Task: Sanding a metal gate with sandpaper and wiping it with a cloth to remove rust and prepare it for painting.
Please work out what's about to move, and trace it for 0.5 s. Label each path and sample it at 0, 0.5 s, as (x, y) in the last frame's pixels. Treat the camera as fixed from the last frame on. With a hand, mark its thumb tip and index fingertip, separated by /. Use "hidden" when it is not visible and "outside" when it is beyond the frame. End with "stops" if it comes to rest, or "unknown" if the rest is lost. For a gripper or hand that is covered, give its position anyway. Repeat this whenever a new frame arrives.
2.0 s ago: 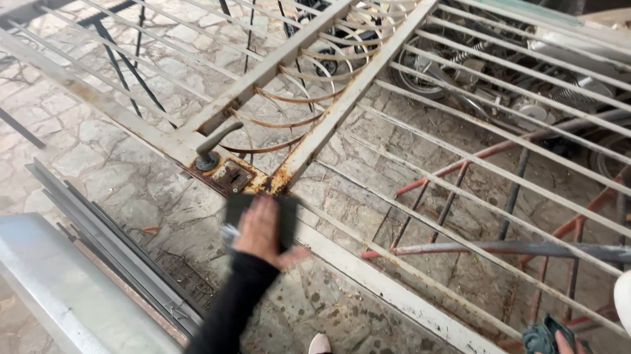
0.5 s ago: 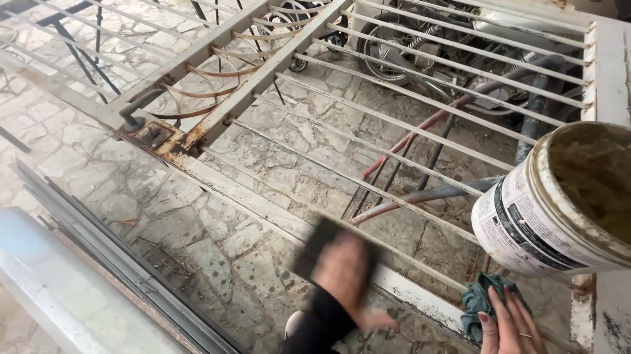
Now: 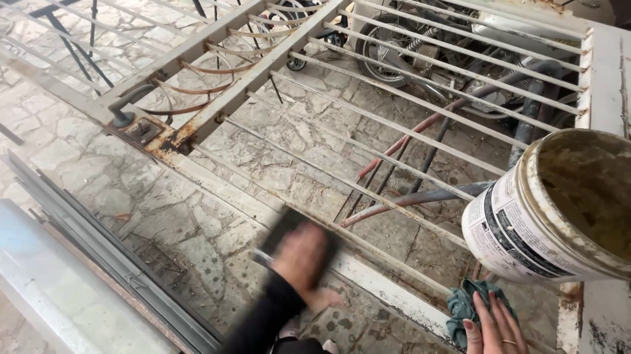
dark sandpaper sheet: (298, 245) (236, 221)
left hand: (339, 300)/(320, 236) (279, 242)/(247, 202)

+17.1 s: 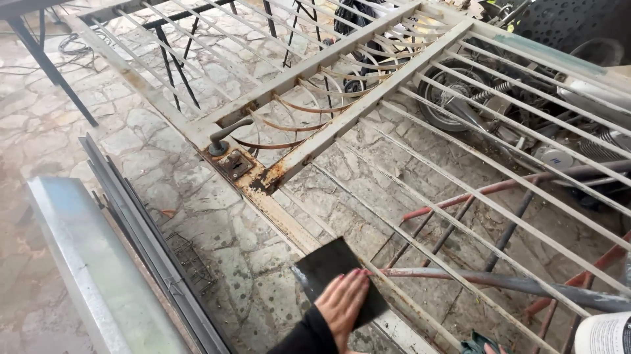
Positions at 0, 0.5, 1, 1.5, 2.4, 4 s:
dark sandpaper sheet: (339, 283) (328, 278) (267, 226) (224, 204) (186, 302) (171, 233)
crumpled green cloth: hidden hidden hidden (311, 239) hidden (255, 189)
left hand: outside/(368, 282) outside/(356, 274) (306, 266)/(281, 218) (227, 211)/(223, 192) (180, 311)/(174, 313) (157, 240)/(151, 239)

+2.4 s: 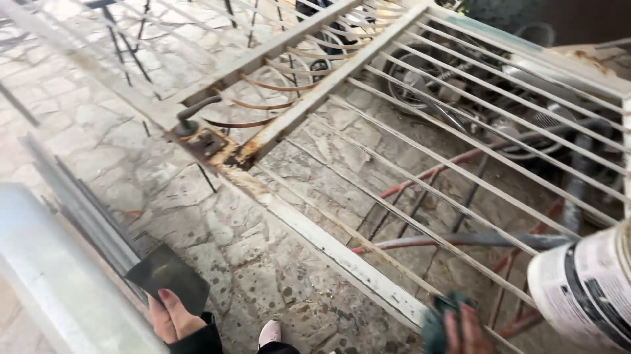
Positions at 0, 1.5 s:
dark sandpaper sheet: (168, 281) (143, 219)
left hand: (162, 289)/(155, 294) (128, 225)/(121, 226)

